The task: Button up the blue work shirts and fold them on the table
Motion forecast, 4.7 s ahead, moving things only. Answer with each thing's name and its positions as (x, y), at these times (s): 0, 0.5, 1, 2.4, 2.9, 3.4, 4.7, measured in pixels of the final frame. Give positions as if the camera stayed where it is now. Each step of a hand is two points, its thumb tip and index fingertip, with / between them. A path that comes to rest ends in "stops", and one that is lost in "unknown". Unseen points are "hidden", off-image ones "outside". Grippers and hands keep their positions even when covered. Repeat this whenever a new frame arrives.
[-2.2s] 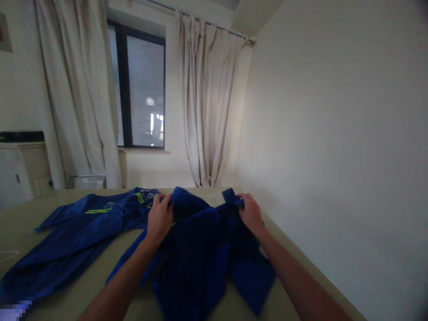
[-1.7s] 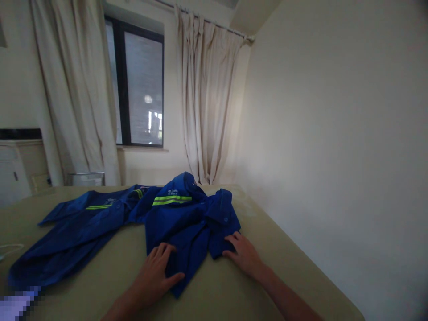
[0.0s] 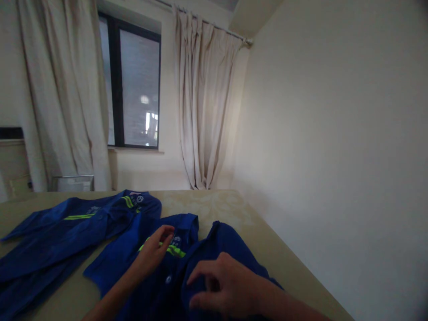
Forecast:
blue short-sleeved work shirt with yellow stripes: (184, 281) (188, 281) (192, 256) (183, 278) (181, 259) hidden (182, 256)
left hand: (173, 235)/(175, 231) (188, 235)/(189, 227) (185, 235)/(179, 215) outside/(183, 311) (144, 310)/(154, 287) unknown
right hand: (196, 289)/(192, 272) (231, 257)/(230, 247) (233, 217)/(236, 207) (232, 252)/(224, 232) (224, 284)/(217, 274) unknown

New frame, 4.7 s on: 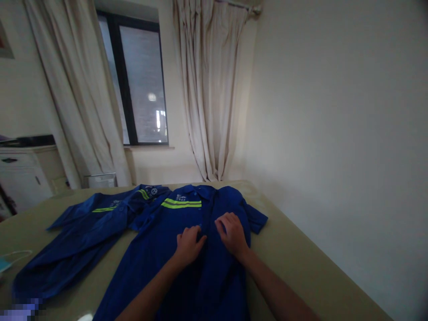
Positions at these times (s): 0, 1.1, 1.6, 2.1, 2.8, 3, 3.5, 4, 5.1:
blue short-sleeved work shirt with yellow stripes: (197, 245) (199, 255) (196, 244) (195, 254) (206, 255) (204, 247) (200, 231) (198, 233) (197, 233)
right hand: (216, 227)/(216, 225) (211, 232)/(215, 221) (232, 180)/(232, 180) (214, 289)/(230, 249) outside/(254, 279) outside/(199, 279) (209, 244)/(206, 239) (200, 279)/(204, 257) (210, 237)/(205, 238)

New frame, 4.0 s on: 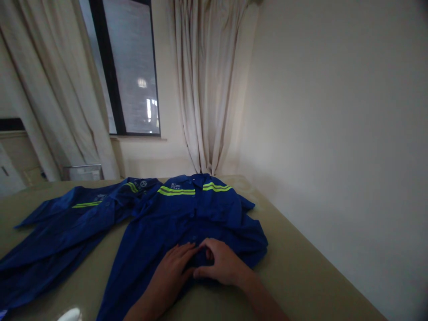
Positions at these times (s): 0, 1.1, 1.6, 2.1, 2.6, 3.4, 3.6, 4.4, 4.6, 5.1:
left hand: (194, 269)/(201, 250) (190, 259)/(193, 260) (191, 258)/(193, 259) (184, 256)/(190, 256) (180, 265)/(192, 262) (186, 261)/(193, 259) (186, 260)/(192, 258) (186, 259)/(189, 254) (184, 260)/(190, 248) (190, 256)/(190, 259)
right hand: (195, 274)/(199, 252) (206, 232)/(200, 233) (194, 253)/(194, 244) (210, 231)/(210, 235) (198, 250)/(192, 244) (198, 254)/(186, 255) (199, 255)/(188, 255) (198, 257)/(189, 258) (193, 263)/(189, 258) (191, 257)/(191, 255)

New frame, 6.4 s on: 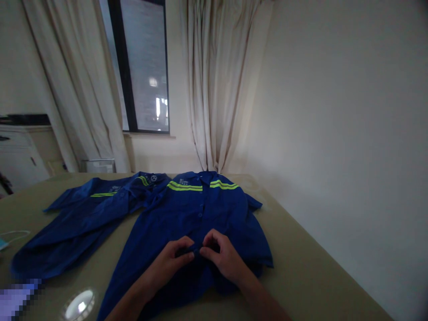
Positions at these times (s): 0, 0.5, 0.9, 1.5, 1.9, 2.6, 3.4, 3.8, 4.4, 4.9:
left hand: (196, 253)/(197, 254) (196, 255)/(193, 250) (198, 271)/(196, 284) (183, 254)/(189, 240) (200, 251)/(202, 250) (201, 247)/(206, 249) (201, 248)/(204, 252) (200, 247)/(204, 250) stops
right hand: (200, 251)/(203, 246) (201, 247)/(204, 252) (201, 250)/(199, 251) (209, 250)/(204, 242) (205, 252)/(210, 252) (210, 246)/(207, 244) (211, 248)/(206, 246) (211, 248)/(204, 244) (209, 246)/(206, 248) (207, 248)/(206, 247)

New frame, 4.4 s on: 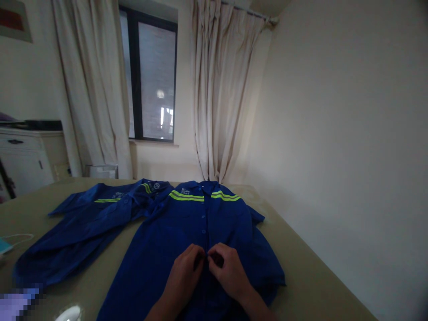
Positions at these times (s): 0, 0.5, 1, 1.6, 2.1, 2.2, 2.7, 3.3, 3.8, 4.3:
blue short-sleeved work shirt with yellow stripes: (203, 243) (203, 244) (202, 244) (203, 243) (201, 246) (201, 246) (204, 248) (204, 254) stops
left hand: (200, 259)/(205, 262) (201, 258)/(206, 261) (201, 260)/(205, 262) (200, 265)/(208, 262) (203, 259)/(207, 261) (203, 258)/(205, 262) (196, 253)/(199, 246) (196, 298)/(195, 267) (197, 249)/(196, 253) (200, 257)/(203, 255)
right hand: (210, 259)/(207, 262) (208, 261)/(206, 260) (209, 266)/(205, 263) (206, 262)/(207, 261) (208, 255)/(209, 257) (210, 255)/(208, 255) (215, 257)/(208, 250) (216, 250)/(210, 240) (223, 241)/(214, 248) (214, 253)/(214, 251)

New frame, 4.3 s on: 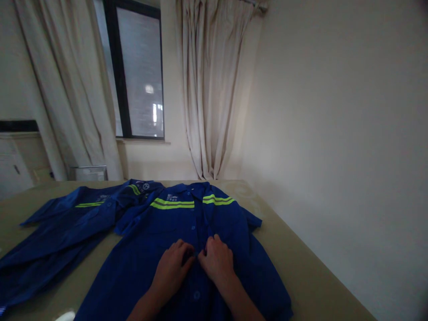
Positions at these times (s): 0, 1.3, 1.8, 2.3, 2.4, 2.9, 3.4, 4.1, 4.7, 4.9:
left hand: (190, 256)/(194, 253) (191, 244)/(192, 250) (190, 252)/(194, 248) (191, 252)/(195, 251) (191, 253)/(194, 252) (191, 248)/(193, 253) (191, 253)/(194, 256) (186, 249)/(191, 246) stops
right hand: (204, 250)/(205, 248) (195, 248)/(191, 248) (196, 248)/(193, 248) (196, 243)/(194, 246) (195, 244)/(193, 246) (197, 245)/(194, 245) (200, 253)/(195, 250) (199, 246)/(195, 247) (196, 247)/(192, 248) (196, 245)/(191, 245)

